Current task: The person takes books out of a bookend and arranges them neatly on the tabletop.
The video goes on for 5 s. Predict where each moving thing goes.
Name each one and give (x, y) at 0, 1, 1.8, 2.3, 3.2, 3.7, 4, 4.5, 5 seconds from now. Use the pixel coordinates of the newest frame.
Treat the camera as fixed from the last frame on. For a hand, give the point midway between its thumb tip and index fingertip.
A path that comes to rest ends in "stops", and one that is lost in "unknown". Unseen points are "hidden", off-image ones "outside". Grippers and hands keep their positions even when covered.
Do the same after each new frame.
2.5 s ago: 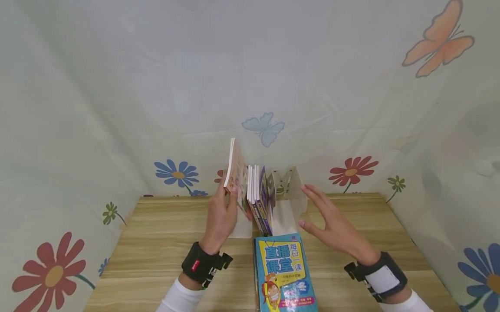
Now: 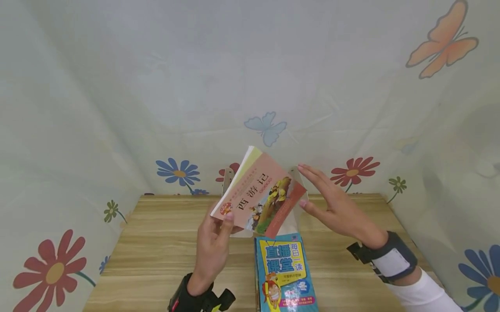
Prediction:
pink Journey to the West book: (261, 192) (277, 214) (277, 215) (279, 213) (285, 227) (288, 240) (289, 247) (289, 255) (287, 260)
left hand: (238, 205) (247, 219) (246, 216) (261, 228) (261, 231) (266, 239) (268, 244) (267, 250) (266, 255)
right hand: (303, 186) (301, 200) (306, 200) (309, 198) (316, 216) (317, 227) (316, 233) (313, 243) (311, 247)

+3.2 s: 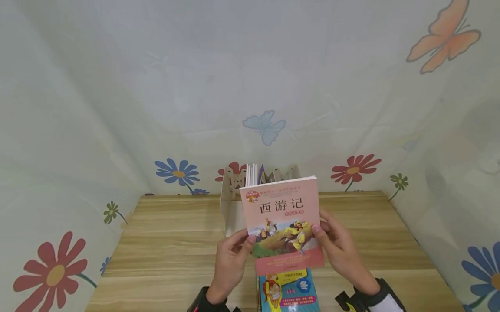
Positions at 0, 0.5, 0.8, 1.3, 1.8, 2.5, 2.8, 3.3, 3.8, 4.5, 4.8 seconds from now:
pink Journey to the West book: (284, 227) (288, 240) (289, 247) (289, 255) (287, 259) (288, 264) (288, 266) (287, 268) stops
left hand: (259, 231) (265, 239) (267, 244) (267, 250) (266, 255) (265, 257) (265, 259) (265, 262) (265, 264) (264, 261) (260, 258)
right hand: (315, 215) (316, 226) (316, 233) (313, 242) (311, 246) (309, 252) (308, 254) (306, 255) (307, 257) (307, 257) (310, 254)

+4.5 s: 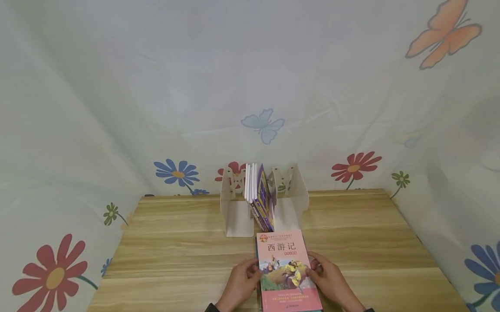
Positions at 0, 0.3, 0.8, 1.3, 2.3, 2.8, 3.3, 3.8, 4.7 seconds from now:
left hand: (264, 262) (261, 258) (257, 247) (256, 240) (246, 206) (249, 198) (251, 197) (253, 195) (253, 191)
right hand: (308, 257) (311, 254) (305, 249) (299, 243) (295, 236) stops

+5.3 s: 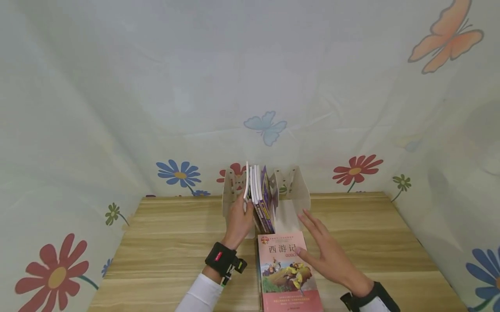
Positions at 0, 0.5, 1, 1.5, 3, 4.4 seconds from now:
cream book with yellow title on blue banner: (248, 191) (245, 187) (245, 183) (242, 177) (236, 165) (259, 181)
left hand: (253, 191) (251, 187) (250, 185) (245, 181) (233, 171) (241, 185)
right hand: (300, 230) (302, 220) (304, 209) (304, 205) (305, 197) (300, 175)

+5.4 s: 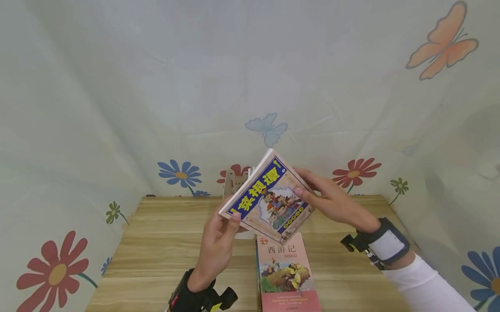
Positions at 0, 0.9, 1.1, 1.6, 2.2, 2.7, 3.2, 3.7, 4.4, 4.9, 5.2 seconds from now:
cream book with yellow title on blue banner: (270, 198) (275, 204) (276, 205) (280, 201) (285, 207) (287, 221) (289, 240) (290, 253) (289, 264) (289, 269) (288, 271)
left hand: (245, 202) (243, 206) (244, 207) (258, 214) (265, 225) (264, 231) (265, 241) (267, 252) (267, 262) (266, 266) (266, 266)
right hand: (296, 180) (303, 188) (306, 190) (314, 190) (317, 200) (314, 214) (311, 231) (312, 243) (309, 254) (309, 258) (308, 260)

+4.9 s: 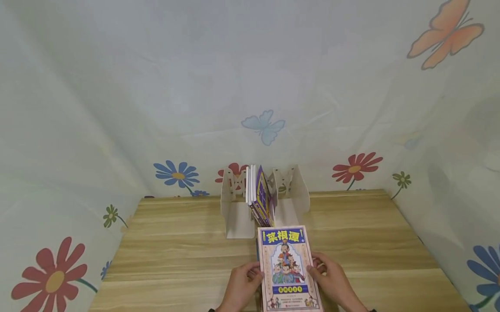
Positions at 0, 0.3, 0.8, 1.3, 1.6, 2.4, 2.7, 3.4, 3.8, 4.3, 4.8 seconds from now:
thin book with purple spine and white pages: (248, 195) (248, 195) (248, 195) (248, 195) (248, 195) (248, 195) (248, 195) (248, 195) (246, 202) (243, 204) (239, 203)
left hand: (267, 265) (267, 266) (266, 266) (262, 260) (259, 251) (250, 214) (249, 206) (254, 202) (255, 200) stops
right hand: (310, 257) (309, 258) (310, 259) (312, 255) (315, 241) (295, 221) (291, 221) (291, 218) (290, 216) (286, 207) (285, 205)

